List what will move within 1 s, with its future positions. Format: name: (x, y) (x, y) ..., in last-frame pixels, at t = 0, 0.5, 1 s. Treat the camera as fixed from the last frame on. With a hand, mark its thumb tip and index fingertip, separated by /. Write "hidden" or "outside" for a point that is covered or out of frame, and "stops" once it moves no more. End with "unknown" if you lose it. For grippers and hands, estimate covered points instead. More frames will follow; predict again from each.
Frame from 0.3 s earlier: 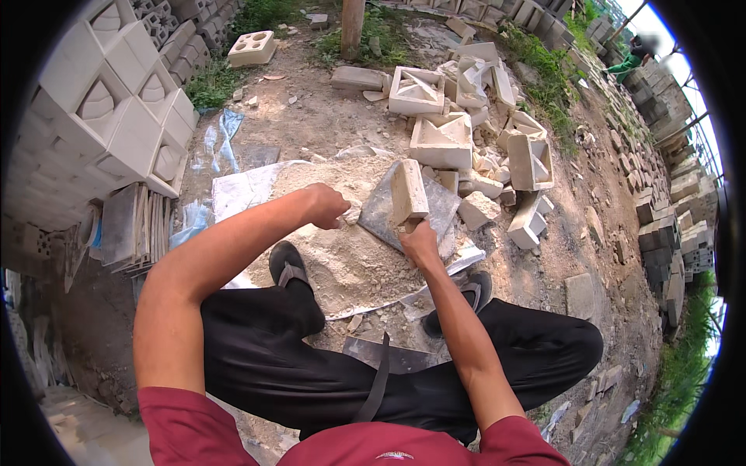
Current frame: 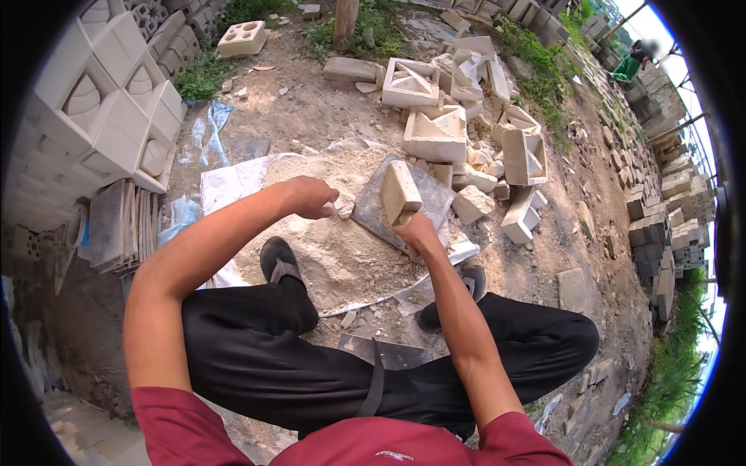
left hand: (333, 218)/(327, 203) (326, 243)/(322, 228) (324, 236)/(321, 222)

